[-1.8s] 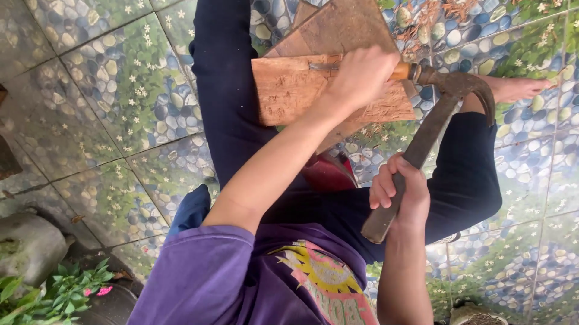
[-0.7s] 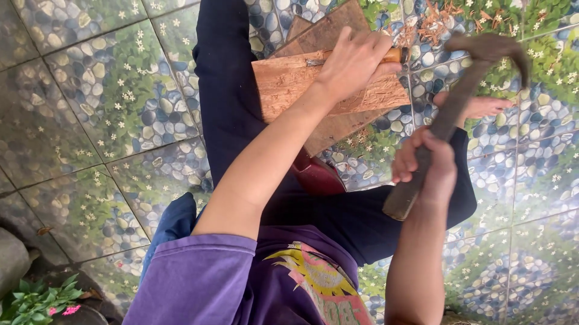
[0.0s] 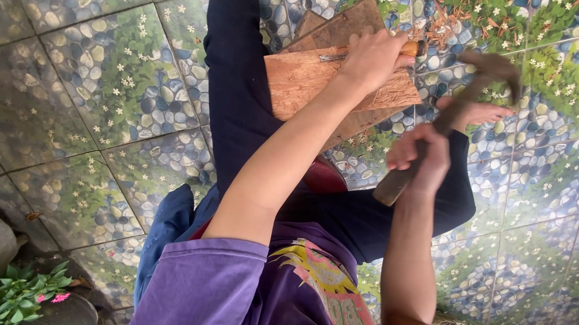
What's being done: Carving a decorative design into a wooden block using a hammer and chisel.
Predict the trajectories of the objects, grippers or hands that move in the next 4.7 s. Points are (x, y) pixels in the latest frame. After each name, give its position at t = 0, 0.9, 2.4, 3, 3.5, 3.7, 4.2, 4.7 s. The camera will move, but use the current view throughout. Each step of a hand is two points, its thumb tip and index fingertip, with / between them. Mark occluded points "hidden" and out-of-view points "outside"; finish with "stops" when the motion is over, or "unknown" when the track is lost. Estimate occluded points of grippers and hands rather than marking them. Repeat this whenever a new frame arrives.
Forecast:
claw hammer: (450, 119) (443, 120) (461, 119) (464, 118) (461, 135) (445, 139) (426, 127) (423, 119)
wood-handled chisel: (375, 53) (364, 59) (369, 66) (372, 64) (377, 101) (379, 103) (377, 104) (372, 100)
carved wooden board: (340, 81) (340, 81) (340, 81) (344, 86) (338, 107) (338, 105) (334, 96) (332, 91)
left hand: (413, 61)/(403, 45) (400, 67)/(392, 50) (428, 53)/(402, 75) (447, 67)/(421, 41) (407, 124)/(407, 107) (410, 128)/(404, 112) (400, 133)/(399, 114) (400, 131)/(390, 110)
right hand: (420, 130)/(415, 139) (427, 135)/(420, 145) (440, 131)/(433, 138) (441, 132)/(434, 140) (439, 140)/(430, 146) (426, 140)/(415, 147) (402, 127)/(395, 128) (402, 116)/(390, 122)

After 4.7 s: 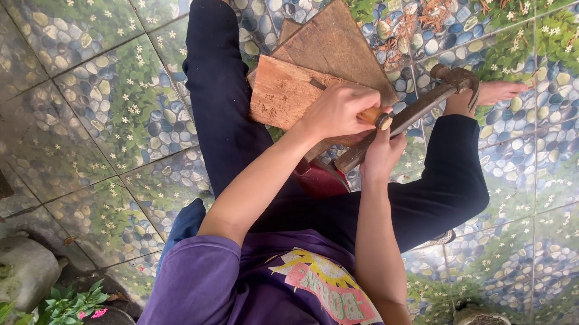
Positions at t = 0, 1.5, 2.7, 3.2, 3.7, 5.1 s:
claw hammer: (409, 116) (408, 115) (409, 113) (330, 124) (330, 132) (443, 176)
wood-handled chisel: (353, 103) (271, 55) hidden (243, 86) (245, 83) (233, 106)
carved wooden board: (315, 97) (316, 104) (321, 104) (321, 108) (322, 110) (327, 100)
left hand: (386, 131)/(372, 111) (295, 76)/(297, 69) unknown
right hand: (387, 115)/(376, 122) (382, 118)/(374, 122) (383, 116)/(372, 123) (314, 148)/(322, 163) (313, 157)/(322, 173) (430, 170)/(427, 179)

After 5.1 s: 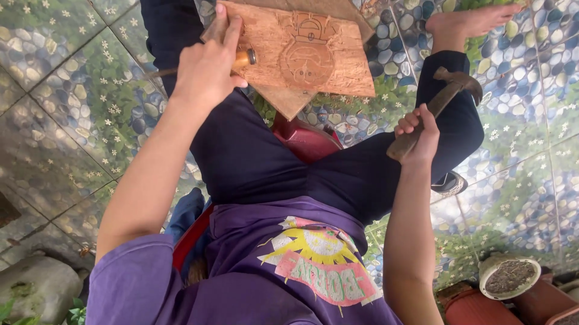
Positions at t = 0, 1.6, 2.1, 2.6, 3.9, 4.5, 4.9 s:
claw hammer: (436, 108) (432, 100) (432, 101) (420, 99) (403, 53) (396, 44) (378, 67)
wood-handled chisel: (194, 69) hidden hidden (180, 54) (254, 160) (170, 83) (164, 75)
carved wooden board: (299, 50) hidden hidden (292, 54) (321, 70) (278, 29) (272, 40)
right hand: (422, 105)/(420, 115) (423, 97)/(416, 106) (423, 98)/(417, 106) (411, 97)/(403, 107) (400, 6)/(405, 26) (381, 29)/(378, 46) (361, 79)/(357, 94)

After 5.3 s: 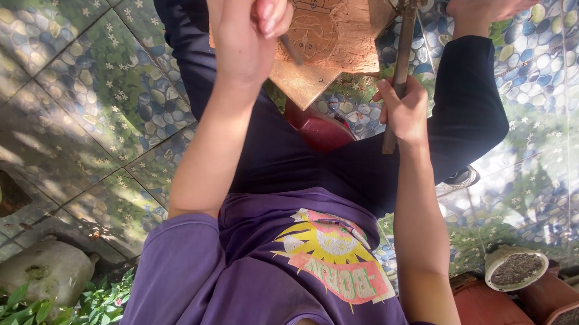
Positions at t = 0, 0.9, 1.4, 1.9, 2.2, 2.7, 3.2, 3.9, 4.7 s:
claw hammer: (402, 65) (403, 83) (404, 82) (403, 83) (403, 83) (401, 83) stops
wood-handled chisel: (276, 27) (223, 51) (219, 55) (223, 52) (231, 49) (237, 52) (234, 53) (234, 52) (259, 12)
carved wooden board: (306, 32) (306, 32) (306, 32) (306, 32) (306, 32) (306, 32) (306, 32) (306, 32) (296, 25)
left hand: outside/(266, 14) (207, 24)/(221, 56) (184, 30)/(208, 54) (199, 26)/(215, 51) (217, 21)/(230, 45) (228, 23)/(233, 43) (225, 22)/(233, 44) (225, 21)/(233, 43) (307, 62)/outside
right hand: (381, 81)/(384, 86) (388, 91)/(388, 95) (389, 91)/(388, 97) (387, 90)/(387, 97) (387, 90)/(387, 98) (385, 91)/(385, 97) stops

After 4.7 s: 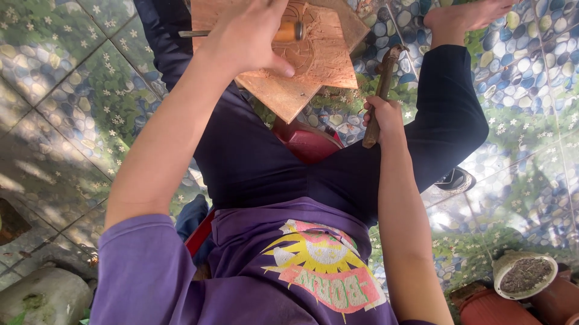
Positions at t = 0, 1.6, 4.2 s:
wood-handled chisel: (242, 32) (220, 56) hidden
carved wooden board: (276, 42) (306, 55) (301, 60)
left hand: (291, 76)/outside (283, 51)/(247, 46) unknown
right hand: (367, 99)/(368, 105) (360, 93)/(356, 96) (359, 118)/(363, 120)

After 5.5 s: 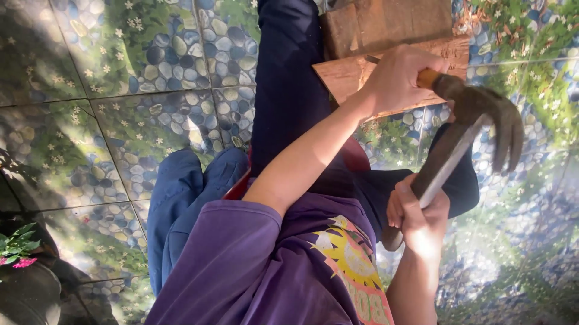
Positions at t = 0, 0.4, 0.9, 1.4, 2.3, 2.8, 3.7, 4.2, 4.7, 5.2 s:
claw hammer: (450, 158) (477, 186) (456, 145) (496, 198) (512, 201) (508, 202) (442, 155) (494, 195) (494, 180) (496, 84)
wood-handled chisel: (412, 74) (411, 73) (412, 64) (411, 64) (405, 102) (405, 84) (406, 74) (409, 81) (408, 69) (347, 22)
left hand: (442, 84)/(430, 90) (455, 87)/(444, 82) (457, 90)/(445, 77) (449, 83)/(443, 75) (419, 114)/(422, 116) (423, 94)/(419, 100) (432, 83)/(414, 93) (420, 99)/(412, 99) (424, 85)/(410, 90) (358, 29)/(374, 32)
right hand: (404, 187)/(415, 209) (414, 189)/(415, 195) (408, 178)/(419, 197) (422, 185)/(421, 194) (450, 198)/(448, 205) (446, 199)/(441, 206) (399, 183)/(404, 198) (429, 193)/(426, 202) (426, 184)/(427, 191) (453, 101)/(445, 118)

